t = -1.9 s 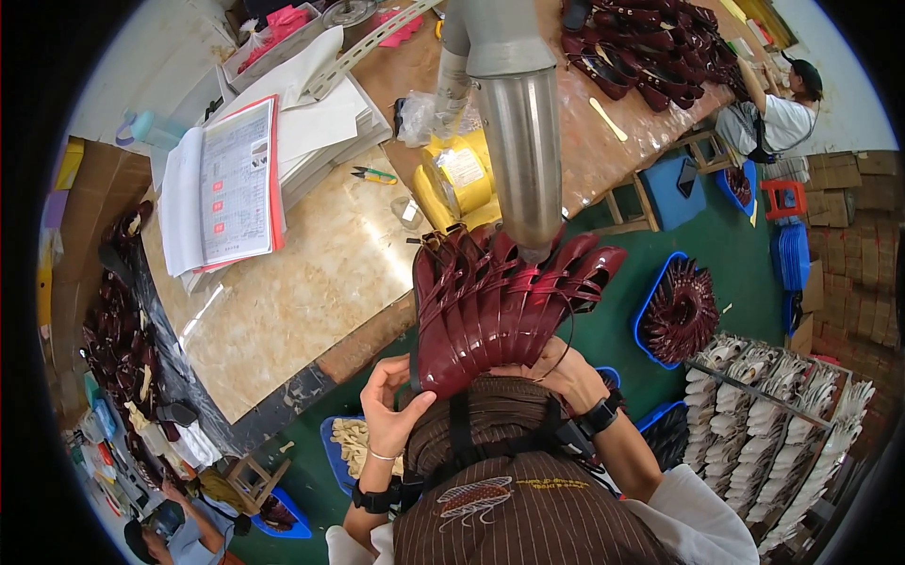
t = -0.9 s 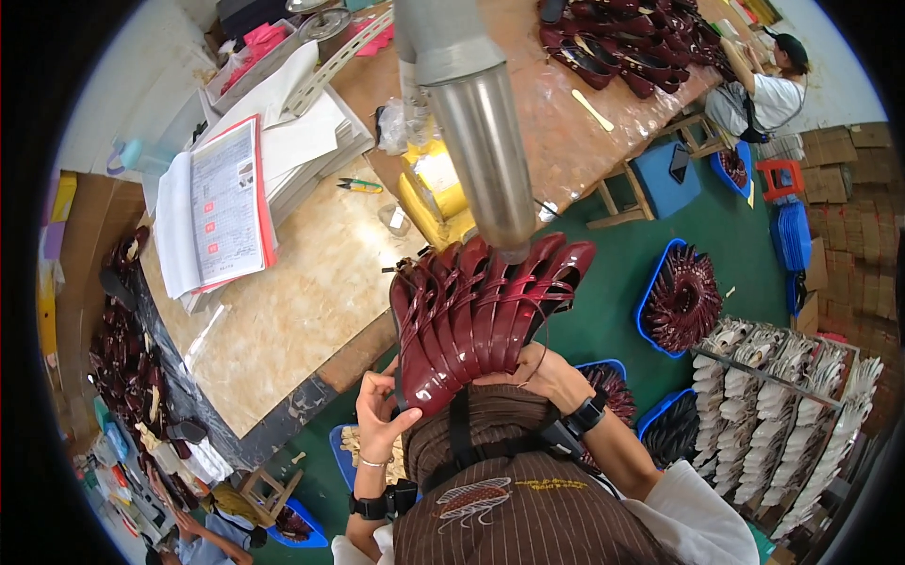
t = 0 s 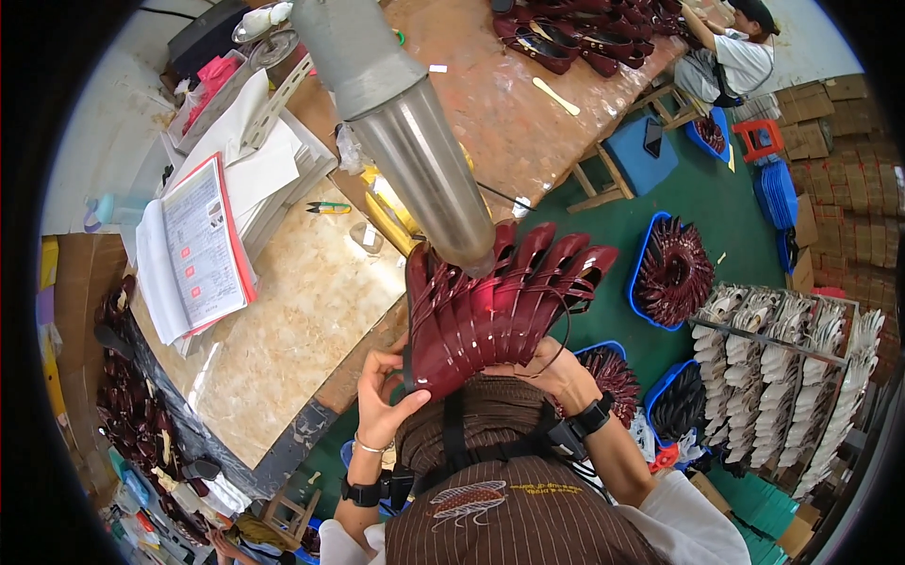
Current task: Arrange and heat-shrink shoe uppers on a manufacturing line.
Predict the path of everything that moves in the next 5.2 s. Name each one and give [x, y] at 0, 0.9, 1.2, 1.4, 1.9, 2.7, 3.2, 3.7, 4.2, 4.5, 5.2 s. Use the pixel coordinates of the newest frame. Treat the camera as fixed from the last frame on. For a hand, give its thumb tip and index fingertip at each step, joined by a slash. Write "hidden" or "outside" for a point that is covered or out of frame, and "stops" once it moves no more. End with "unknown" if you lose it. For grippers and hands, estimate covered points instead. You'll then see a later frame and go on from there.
nested bunch of burgundy shoes: [492, 308] [428, 338] [439, 343] [480, 326] [541, 303] [596, 352] [593, 381] [626, 479] [634, 507] [588, 489] [551, 430]
left hand: [429, 391]/[404, 362] [412, 446]/[374, 422] [418, 450]/[380, 423] [441, 427]/[406, 397] [474, 362]/[450, 334] [528, 367]/[507, 331] [588, 393]/[577, 355] [648, 453]/[664, 407] [653, 499]/[671, 479] [588, 485]/[593, 488] [558, 439]/[563, 453]
right hand: [515, 354]/[491, 333] [476, 372]/[444, 359] [480, 376]/[453, 372] [512, 371]/[487, 356] [552, 335]/[531, 326] [588, 397]/[578, 382] [585, 459]/[624, 431] [634, 494]/[655, 482] [646, 499]/[650, 500] [624, 467]/[623, 472] [580, 390]/[573, 395]

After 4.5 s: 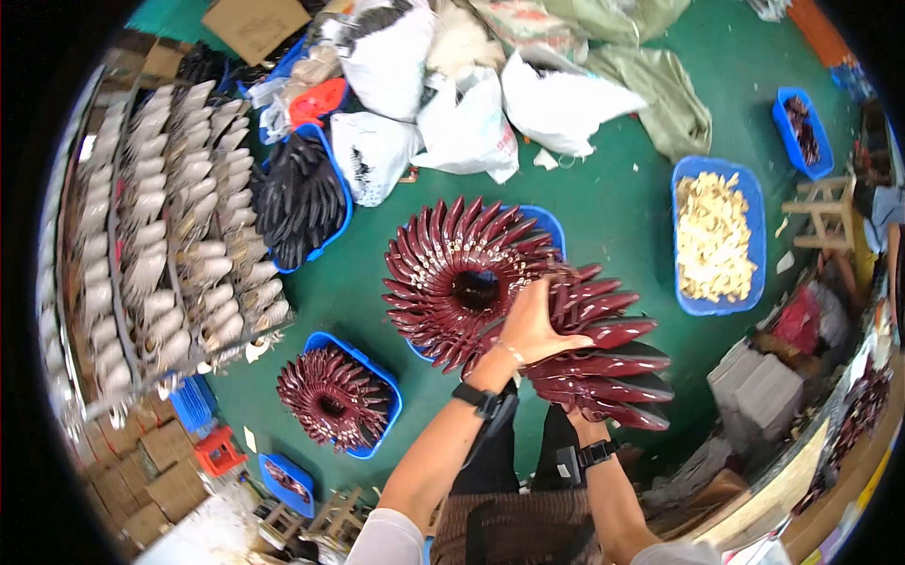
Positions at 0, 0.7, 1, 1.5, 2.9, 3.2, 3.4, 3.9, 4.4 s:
nested bunch of burgundy shoes: [594, 346] [552, 299] [554, 295] [552, 291] hidden hidden hidden hidden hidden
left hand: [586, 343]/[554, 276] [548, 289]/[537, 244] [544, 286]/[540, 248] [531, 283]/[524, 251] [518, 500]/[522, 496] [490, 542]/[504, 534] [501, 558]/[511, 548] [526, 538]/[536, 525] outside
right hand: [507, 382]/[495, 335] [494, 340]/[499, 321] [491, 333]/[497, 315] [502, 329]/[512, 314] [517, 314]/[530, 311] [382, 390]/[390, 391] [378, 492]/[380, 491] [416, 549]/[419, 546] outside

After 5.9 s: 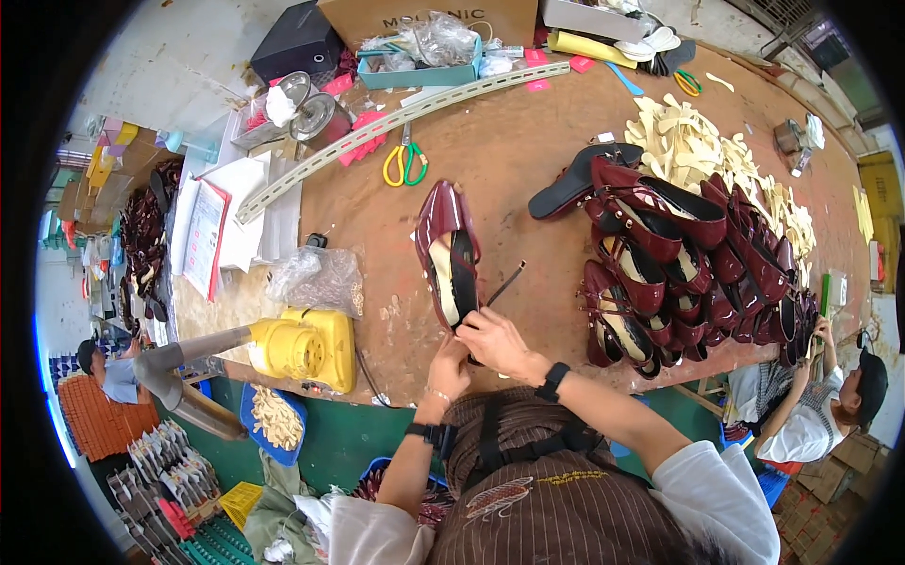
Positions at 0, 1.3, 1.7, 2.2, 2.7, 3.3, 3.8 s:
burgundy patent shoe: [448, 257] [409, 328] [418, 327] [415, 315] [422, 312] hidden hidden
burgundy patent shoe: [618, 314] [618, 314] [555, 316] [394, 336] [402, 331] hidden hidden
burgundy patent shoe: [636, 212] [636, 212] [636, 212] [636, 212] [613, 203] [406, 321] [398, 330]
left hand: [467, 363]/[472, 351] [412, 375]/[399, 361] [434, 369]/[414, 358] [407, 363]/[427, 365] [421, 362]/[400, 349] [395, 360]/[425, 354] [427, 373]/[397, 348]
right hand: [470, 342]/[467, 340] [557, 343]/[559, 338] [558, 344]/[565, 342] [435, 400]/[430, 385] [626, 252]/[631, 247] [440, 377]/[438, 369] [624, 297]/[628, 287]

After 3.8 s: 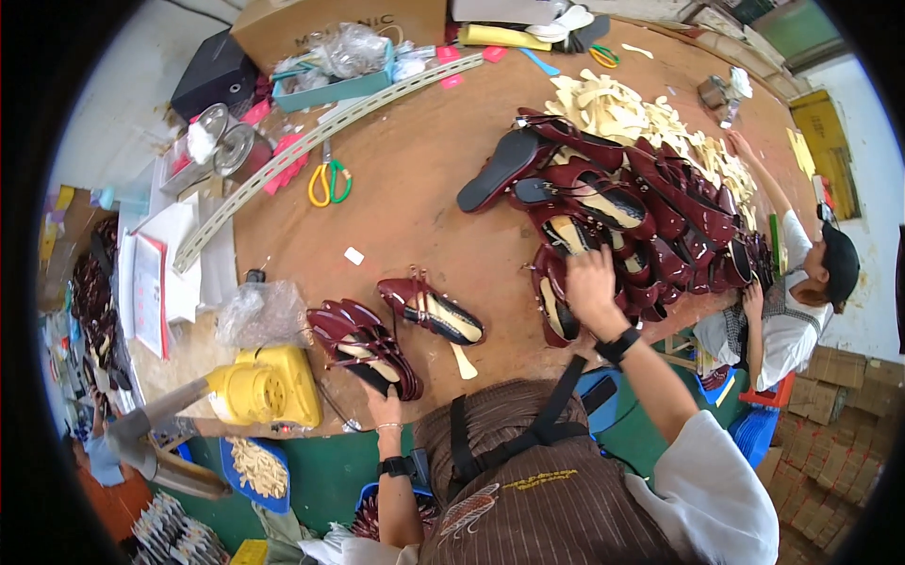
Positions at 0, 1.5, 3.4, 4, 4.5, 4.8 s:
burgundy patent shoe: [568, 237] [349, 356] hidden hidden hidden hidden
burgundy patent shoe: [601, 198] [451, 254] hidden hidden hidden hidden
burgundy patent shoe: hidden [579, 266] [315, 367] [313, 365] [320, 366] [316, 372]
burgundy patent shoe: hidden hidden [585, 307] [600, 304] [427, 281] [420, 303]
left hand: [392, 388]/[357, 370] [434, 331]/[416, 325] [364, 403]/[364, 387] [370, 386]/[360, 380] [372, 394]/[327, 397] [418, 354]/[386, 339]
right hand: [572, 274]/[574, 263] [487, 296]/[481, 289] [385, 407]/[371, 397] [589, 344]/[593, 332] [450, 338]/[457, 335] [480, 351]/[477, 341]

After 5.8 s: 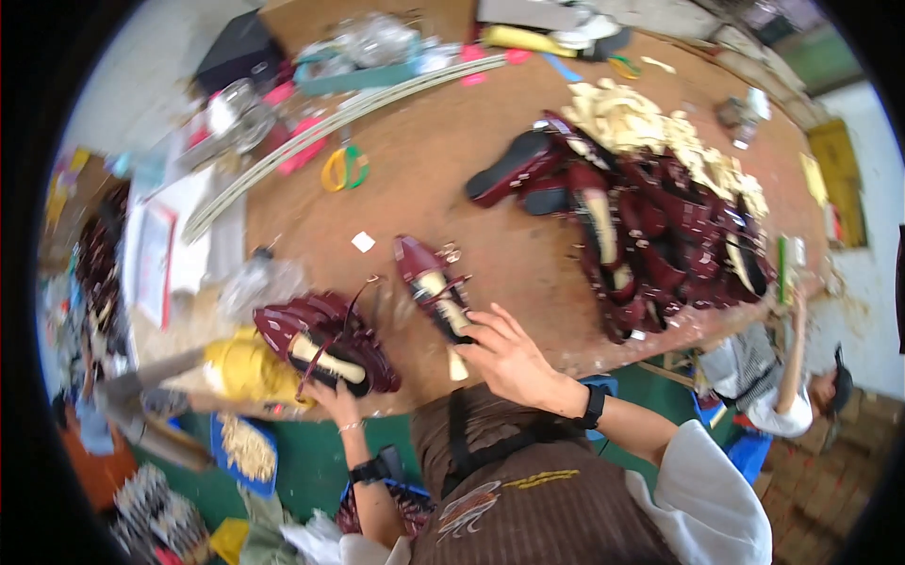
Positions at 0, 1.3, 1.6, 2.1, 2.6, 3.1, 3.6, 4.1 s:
burgundy patent shoe: [595, 215] [421, 294] [409, 296] [391, 293] [399, 296] [402, 294] hidden hidden
burgundy patent shoe: hidden [618, 251] [618, 251] [516, 286] [599, 234] [538, 304] [423, 289] [418, 291]
left hand: [339, 375]/[309, 369] [390, 378]/[391, 378] [454, 330]/[449, 326] [424, 339]/[415, 317] [420, 345]/[410, 327] [419, 347]/[412, 322] [415, 354]/[408, 317] [427, 333]/[411, 317]
right hand: [491, 362]/[469, 344] [475, 352]/[469, 343] [586, 289]/[590, 278] [524, 333]/[527, 331] [544, 291]/[555, 280] [510, 339]/[517, 331] [442, 366]/[431, 349] [538, 251]/[540, 248]

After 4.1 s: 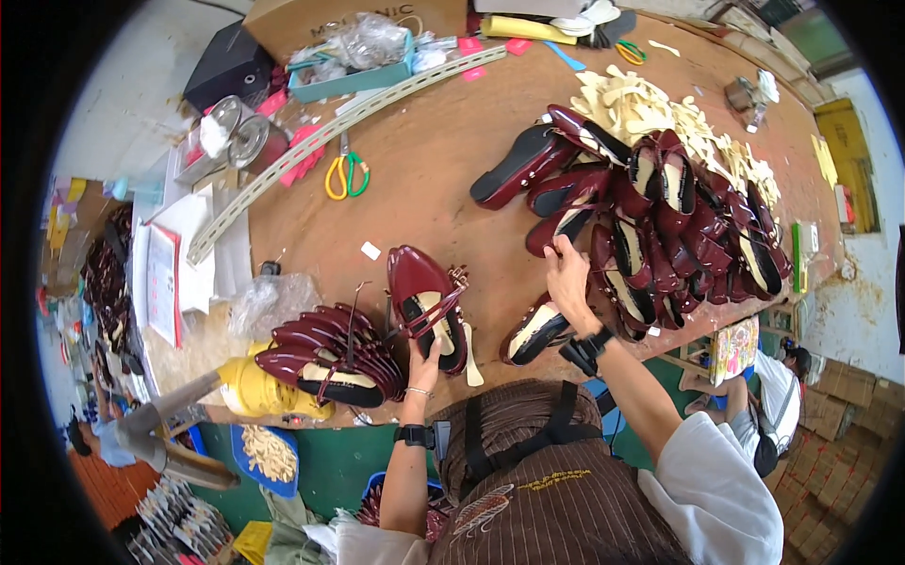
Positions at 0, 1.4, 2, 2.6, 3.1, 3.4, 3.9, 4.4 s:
burgundy patent shoe: [534, 331] [534, 331] [527, 280] [484, 279] hidden hidden hidden hidden
burgundy patent shoe: [568, 219] [360, 315] [349, 312] [352, 314] [352, 314] [352, 314] [352, 314] hidden
burgundy patent shoe: [631, 247] [604, 270] [508, 281] [464, 293] hidden hidden hidden hidden
burgundy patent shoe: hidden hidden [616, 242] [614, 242] [514, 273] [495, 295] [483, 298] [525, 278]
burgundy patent shoe: [619, 287] [619, 287] [619, 287] [619, 287] [619, 287] [619, 287] [562, 281] [373, 291]
left hand: [437, 342]/[419, 326] [411, 350]/[395, 333] [397, 349]/[382, 349] [466, 335]/[440, 306] [451, 313]/[471, 312] [468, 340]/[455, 318] [467, 342]/[459, 326] [394, 383]/[389, 373]
right hand: [544, 254]/[546, 251] [567, 324]/[574, 323] [477, 350]/[480, 337] [609, 284]/[614, 278] [492, 354]/[491, 346] [559, 336]/[563, 323] [564, 326]/[569, 326] [405, 377]/[398, 367]

